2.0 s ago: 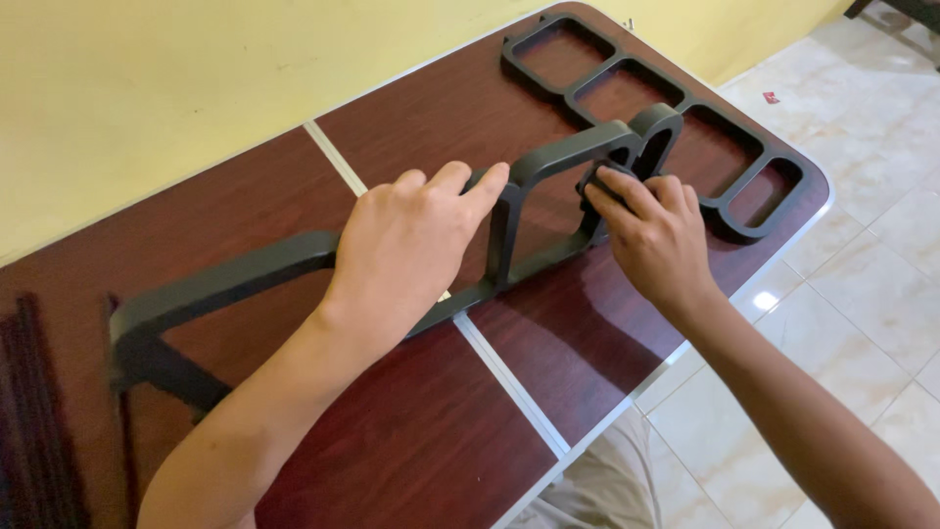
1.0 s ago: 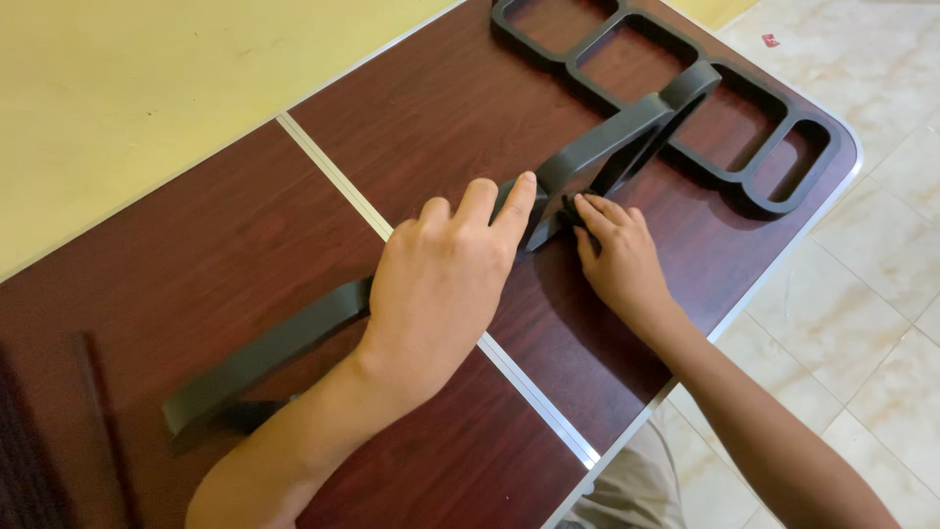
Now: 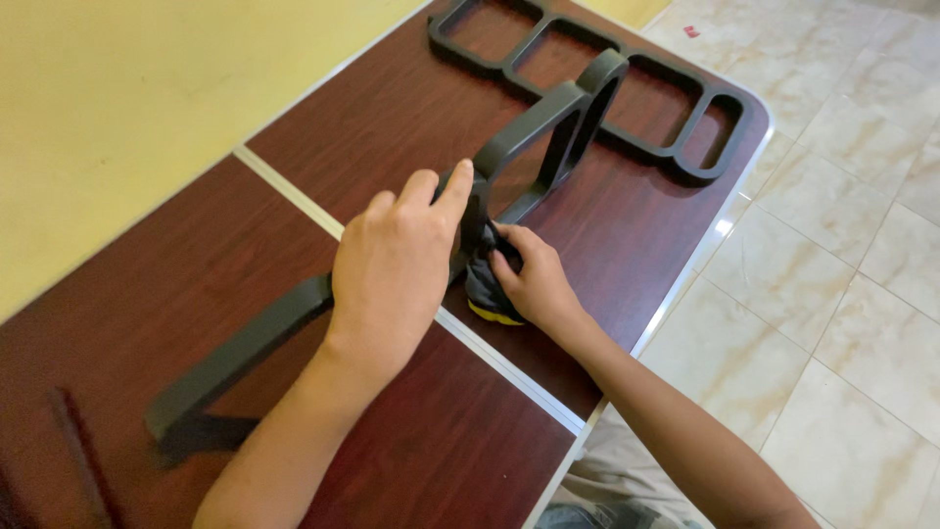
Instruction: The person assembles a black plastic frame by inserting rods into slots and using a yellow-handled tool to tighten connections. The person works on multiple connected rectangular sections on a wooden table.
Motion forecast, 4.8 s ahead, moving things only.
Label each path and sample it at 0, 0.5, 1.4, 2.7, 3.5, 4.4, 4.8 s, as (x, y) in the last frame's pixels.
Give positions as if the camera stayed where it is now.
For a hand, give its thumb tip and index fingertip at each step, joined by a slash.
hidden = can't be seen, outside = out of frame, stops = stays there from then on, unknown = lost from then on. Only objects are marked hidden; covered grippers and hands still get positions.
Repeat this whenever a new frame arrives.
black plastic ladder-shaped frame: (411, 264) (404, 260) (414, 241) (365, 268) (365, 260) stops
dark gray and yellow cloth: (493, 284) (497, 174) (516, 143) (501, 147) (505, 161) (475, 156) (527, 164)
left hand: (436, 222)/(460, 164) (434, 221)/(457, 174) (417, 211)/(432, 165) (466, 182)/(465, 159) (465, 170)/(468, 154) (460, 173)/(465, 157) (461, 172)/(461, 157)
right hand: (491, 252)/(489, 224) (507, 190)/(498, 147) (515, 163)/(510, 120) (507, 154)/(495, 134) (502, 178)/(492, 166) (491, 167)/(476, 154) (521, 155)/(508, 139)

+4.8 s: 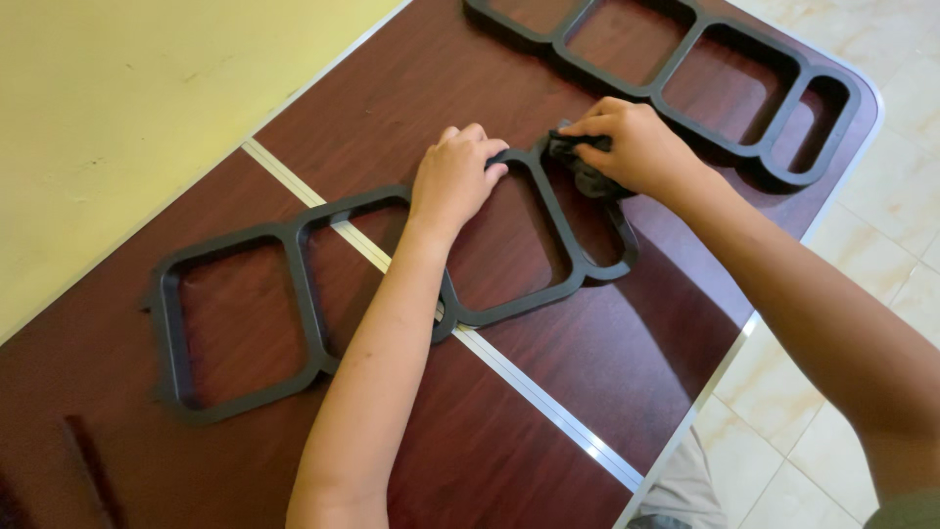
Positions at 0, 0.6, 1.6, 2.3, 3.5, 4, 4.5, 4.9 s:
black plastic ladder-shaped frame: (389, 269) (391, 270) (396, 274) (386, 280) (397, 276) (397, 292) stops
dark gray and yellow cloth: (587, 162) (624, 234) (583, 189) (576, 230) (617, 266) (612, 233) (582, 167) (637, 229)
left hand: (504, 170)/(505, 151) (503, 170)/(510, 151) (498, 177)/(498, 160) (490, 171)/(486, 151) (490, 166)/(490, 151) (478, 173)/(477, 153) (468, 172)/(466, 154) (470, 171)/(468, 153)
right hand: (580, 150)/(565, 130) (617, 211)/(609, 192) (579, 162)/(574, 146) (587, 255)/(562, 247) (612, 278)/(605, 254) (611, 219)/(600, 204) (572, 159)/(559, 141) (629, 243)/(615, 217)

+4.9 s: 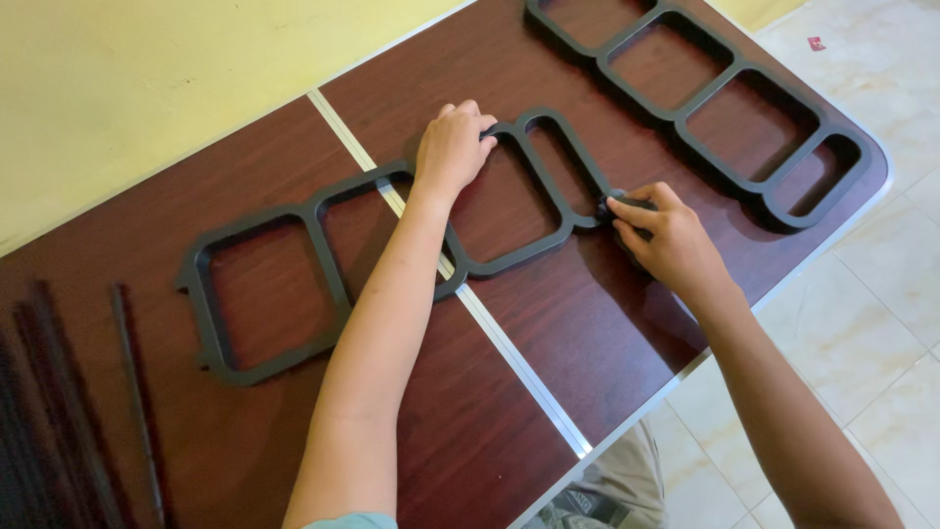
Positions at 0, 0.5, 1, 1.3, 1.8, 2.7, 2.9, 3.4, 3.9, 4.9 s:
dark gray and yellow cloth: (626, 215) (572, 127) (618, 196) (621, 239) (591, 163) (648, 208) (647, 140) (661, 161) (655, 148) (632, 198)
left hand: (492, 141)/(494, 125) (491, 143)/(491, 126) (489, 138)/(490, 122) (486, 136)/(485, 119) (484, 138)/(485, 122) (540, 112)/(547, 109) (559, 118)/(553, 118) (573, 121)/(564, 125) (571, 127)/(591, 114) (577, 134)/(595, 121)
right hand: (616, 226)/(608, 200) (552, 123)/(545, 106) (600, 180)/(594, 156) (608, 215)/(612, 188) (585, 161)/(586, 145) (641, 211)/(633, 178) (627, 173)/(613, 151) (636, 209)/(617, 174) (629, 182)/(624, 135) (616, 227)/(604, 195)

